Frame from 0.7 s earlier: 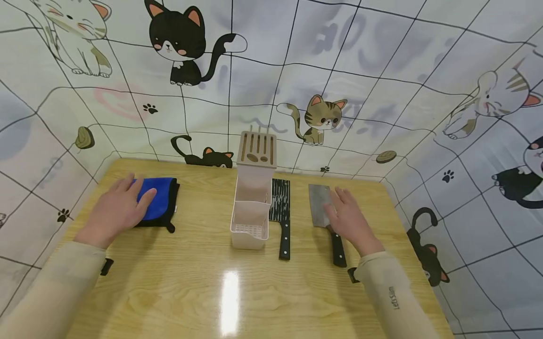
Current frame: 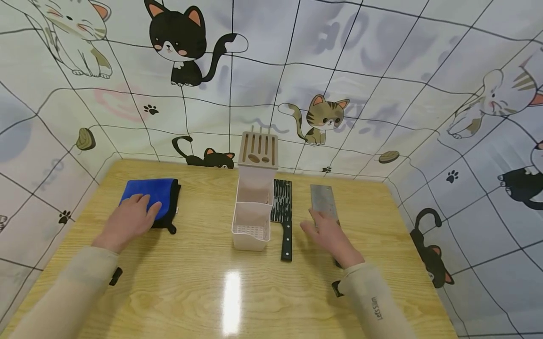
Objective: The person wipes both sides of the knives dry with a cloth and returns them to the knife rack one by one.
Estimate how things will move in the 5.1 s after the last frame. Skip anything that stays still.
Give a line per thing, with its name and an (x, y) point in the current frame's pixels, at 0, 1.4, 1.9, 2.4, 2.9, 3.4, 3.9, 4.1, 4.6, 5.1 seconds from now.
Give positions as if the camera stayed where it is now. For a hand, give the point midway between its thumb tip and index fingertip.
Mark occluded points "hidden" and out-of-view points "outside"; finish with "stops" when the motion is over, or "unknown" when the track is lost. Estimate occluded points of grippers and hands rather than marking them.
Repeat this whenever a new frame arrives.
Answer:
blue cloth with black trim: (154, 199) (154, 199) (154, 199) (153, 198) (154, 199) (154, 200) (157, 200) (161, 198) (167, 188) (169, 165)
black cleaver with striped blade: (283, 212) (283, 212) (283, 212) (284, 211) (285, 209) (285, 206) (291, 197) (296, 193) (298, 184) (297, 171)
left hand: (156, 200) (162, 212) (163, 212) (166, 212) (166, 215) (167, 213) (163, 213) (160, 212) (164, 194) (172, 177)
right hand: (310, 216) (291, 243) (291, 242) (291, 239) (290, 235) (291, 229) (298, 223) (301, 222) (304, 215) (301, 205)

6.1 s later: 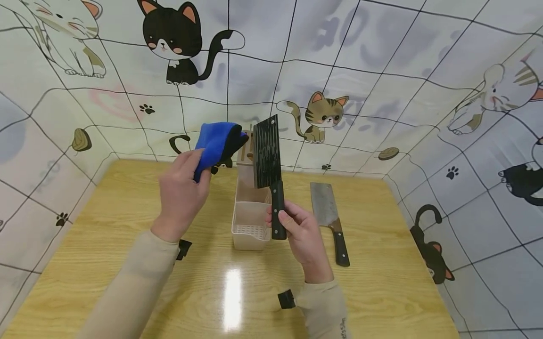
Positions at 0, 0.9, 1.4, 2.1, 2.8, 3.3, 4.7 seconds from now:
blue cloth with black trim: (216, 144) (239, 157) (245, 162) (241, 163) (234, 164) (227, 159) (229, 144)
black cleaver with striped blade: (271, 172) (262, 183) (264, 183) (269, 174) (269, 173) (266, 174) (251, 180)
left hand: (209, 158) (247, 171) (255, 178) (253, 181) (249, 181) (243, 175) (244, 160)
right hand: (278, 207) (266, 214) (266, 211) (272, 209) (274, 207) (272, 209) (264, 215)

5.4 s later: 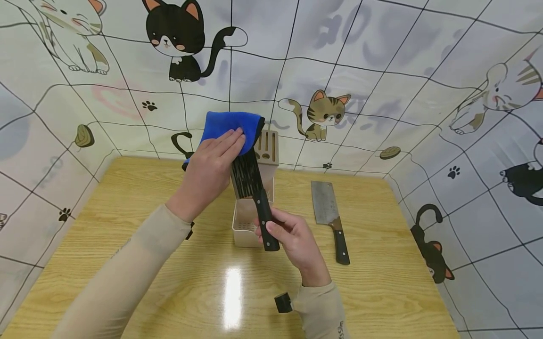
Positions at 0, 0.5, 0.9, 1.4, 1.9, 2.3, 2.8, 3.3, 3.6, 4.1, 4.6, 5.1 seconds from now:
blue cloth with black trim: (229, 130) (225, 121) (226, 124) (216, 114) (218, 124) (215, 122) (225, 139) (233, 151) (236, 156) (241, 158) (238, 158) (231, 156)
black cleaver with striped blade: (249, 180) (248, 178) (247, 178) (243, 178) (246, 177) (246, 177) (254, 175) (260, 174) (264, 174) (265, 176) (270, 174) (273, 168)
left hand: (241, 144) (236, 134) (235, 137) (224, 128) (229, 137) (226, 136) (240, 152) (250, 167) (252, 174) (260, 178) (257, 179) (251, 174)
right hand: (264, 217) (264, 216) (263, 215) (262, 218) (263, 215) (263, 215) (266, 211) (268, 207) (269, 205) (271, 205) (275, 204) (279, 202)

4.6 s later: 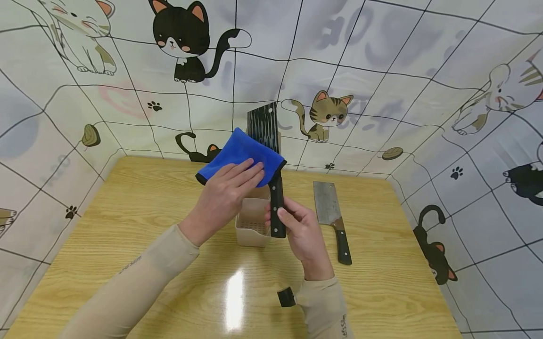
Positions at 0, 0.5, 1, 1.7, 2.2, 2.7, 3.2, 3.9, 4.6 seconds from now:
blue cloth with black trim: (242, 157) (235, 155) (224, 142) (210, 124) (222, 139) (233, 152) (222, 135) (206, 119) (219, 135)
black cleaver with striped blade: (273, 173) (276, 167) (260, 173) (252, 176) (257, 172) (267, 169) (257, 173) (248, 178) (251, 176)
left hand: (260, 178) (254, 173) (240, 157) (225, 136) (239, 153) (251, 167) (238, 149) (218, 131) (235, 148)
right hand: (277, 203) (281, 201) (273, 209) (268, 213) (270, 209) (275, 204) (272, 210) (268, 216) (268, 212)

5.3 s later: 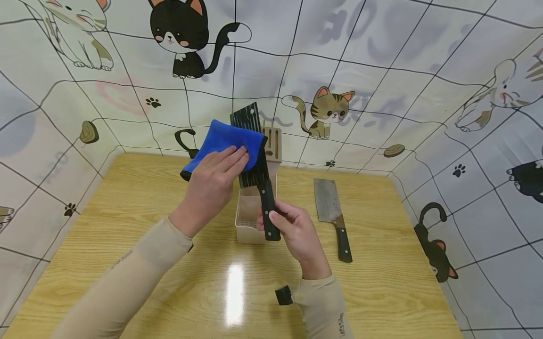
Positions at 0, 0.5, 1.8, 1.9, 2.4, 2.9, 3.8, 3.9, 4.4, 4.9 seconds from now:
blue cloth with black trim: (227, 145) (234, 147) (244, 166) (243, 165) (244, 166) (246, 164) (224, 131) (220, 127) (209, 116) (216, 131)
black cleaver with striped blade: (257, 171) (257, 174) (264, 140) (263, 138) (267, 137) (268, 134) (250, 173) (247, 173) (241, 176) (247, 172)
left hand: (244, 161) (248, 162) (264, 188) (264, 186) (266, 188) (266, 185) (236, 146) (233, 141) (217, 131) (227, 146)
right hand: (268, 206) (267, 205) (273, 196) (273, 196) (272, 199) (275, 198) (265, 211) stops

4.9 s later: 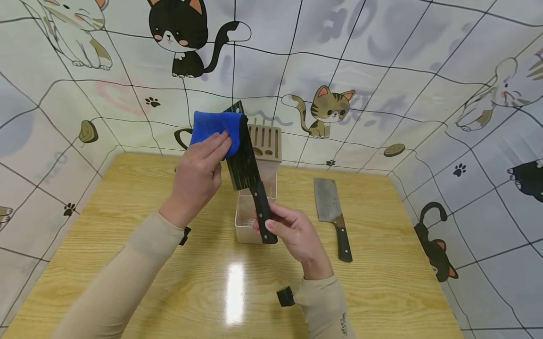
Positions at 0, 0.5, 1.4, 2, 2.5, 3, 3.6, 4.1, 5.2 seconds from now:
blue cloth with black trim: (216, 131) (229, 151) (240, 167) (237, 157) (213, 133) (205, 132) (214, 155) (227, 168) (234, 168)
black cleaver with striped blade: (247, 172) (259, 169) (267, 159) (260, 172) (253, 168) (255, 166) (257, 171) (262, 171) (263, 168)
left hand: (227, 146) (243, 166) (252, 184) (247, 175) (214, 152) (202, 150) (227, 169) (251, 185) (259, 185)
right hand: (263, 213) (267, 207) (272, 201) (268, 205) (270, 208) (273, 204) (278, 201) stops

